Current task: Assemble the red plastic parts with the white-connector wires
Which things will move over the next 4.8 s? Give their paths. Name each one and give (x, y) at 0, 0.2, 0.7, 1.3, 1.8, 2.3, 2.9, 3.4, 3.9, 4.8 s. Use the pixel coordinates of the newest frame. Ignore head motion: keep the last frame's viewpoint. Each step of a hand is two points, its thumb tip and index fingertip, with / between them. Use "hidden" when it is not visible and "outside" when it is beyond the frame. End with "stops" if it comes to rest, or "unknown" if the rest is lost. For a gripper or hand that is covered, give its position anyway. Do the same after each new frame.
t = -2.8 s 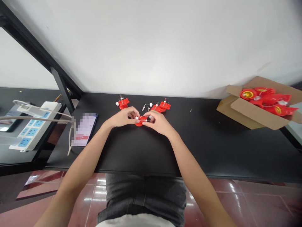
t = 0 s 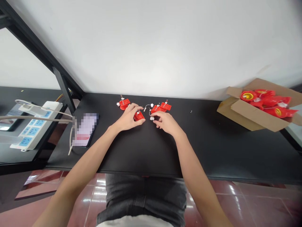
red plastic part with round base: (139, 116) (139, 117) (141, 117) (147, 120) stops
left hand: (143, 120)/(144, 111) (145, 122)/(145, 112) (144, 123)/(146, 111) (147, 126)/(151, 113) (149, 127)/(151, 114) (149, 127)/(153, 114) (150, 127)/(153, 116) (150, 127)/(151, 119) stops
right hand: (154, 122)/(150, 118) (153, 122)/(150, 120) (156, 113)/(154, 111) (155, 114)/(152, 113) (156, 114)/(154, 113) (150, 115)/(150, 115) (149, 116)/(149, 118) (148, 116)/(149, 118) (148, 116)/(148, 118) (148, 116)/(147, 116)

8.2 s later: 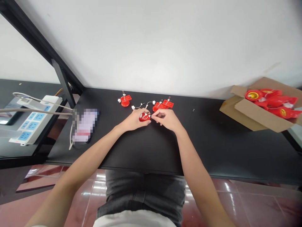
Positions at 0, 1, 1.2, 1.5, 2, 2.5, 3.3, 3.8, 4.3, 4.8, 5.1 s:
left hand: (150, 122)/(149, 117) (149, 116)/(149, 118) (149, 115)/(149, 117) (149, 115)/(149, 117) (148, 118)/(150, 114) (146, 116)/(149, 115) (145, 115)/(149, 114) (144, 115)/(150, 114) (149, 115)/(150, 115) stops

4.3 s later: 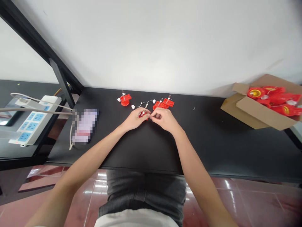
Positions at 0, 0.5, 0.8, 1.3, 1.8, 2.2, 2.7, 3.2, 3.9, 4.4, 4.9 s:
red plastic part with round base: (143, 115) (145, 116) (145, 117) (146, 116) (149, 117) (149, 116) (146, 116) stops
left hand: (149, 114)/(150, 114) (149, 115)/(151, 115) (149, 114)/(151, 114) (150, 114)/(151, 118) (151, 115)/(150, 122) (150, 114)/(154, 114) (149, 118)/(152, 111) (151, 118)/(152, 110) (152, 117)/(151, 112) stops
right hand: (151, 117)/(153, 121) (151, 118)/(153, 121) (150, 117)/(151, 120) (149, 114)/(147, 113) (149, 113)/(149, 116) (156, 108)/(156, 111) (153, 115)/(153, 115) (151, 117)/(151, 118) (152, 117)/(151, 119) (153, 114)/(154, 116) (152, 114)/(152, 117)

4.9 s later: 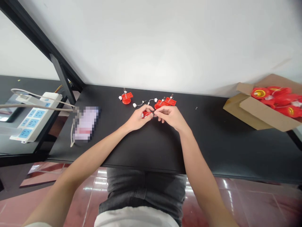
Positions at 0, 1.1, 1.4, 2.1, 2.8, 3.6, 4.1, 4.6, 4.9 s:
left hand: (154, 115)/(153, 112) (149, 108)/(147, 108) (148, 109)/(148, 109) (147, 110)/(147, 114) (147, 111)/(147, 113) (146, 111)/(146, 113) (146, 112)/(144, 114) stops
right hand: (154, 113)/(154, 115) (150, 115)/(149, 108) (149, 113)/(148, 111) (149, 114)/(147, 111) (148, 115)/(147, 112) (148, 115)/(147, 112) (148, 116)/(146, 112) stops

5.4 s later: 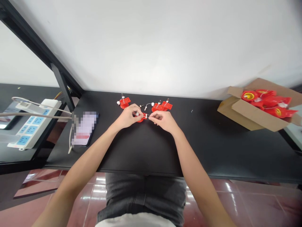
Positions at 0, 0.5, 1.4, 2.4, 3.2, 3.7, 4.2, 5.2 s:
red plastic part with round base: (142, 118) (141, 119) (140, 118) (141, 115) (137, 108) (136, 108) (137, 109) (139, 114)
short wire with white connector: (141, 115) (141, 117) (140, 116) (141, 114) (136, 108) (136, 108) (136, 108) (138, 114)
left hand: (143, 117)/(142, 118) (143, 118)/(141, 120) (143, 118)/(143, 115) (142, 119)/(144, 109) (137, 111)/(136, 104) (138, 109)/(138, 106) (138, 107)/(137, 109) (143, 117)/(144, 111)
right hand: (149, 119)/(150, 120) (148, 119)/(148, 122) (148, 119)/(148, 121) (160, 105)/(160, 108) (156, 109)/(156, 109) (158, 108)/(159, 106) (155, 109)/(155, 109) (148, 117)/(146, 114)

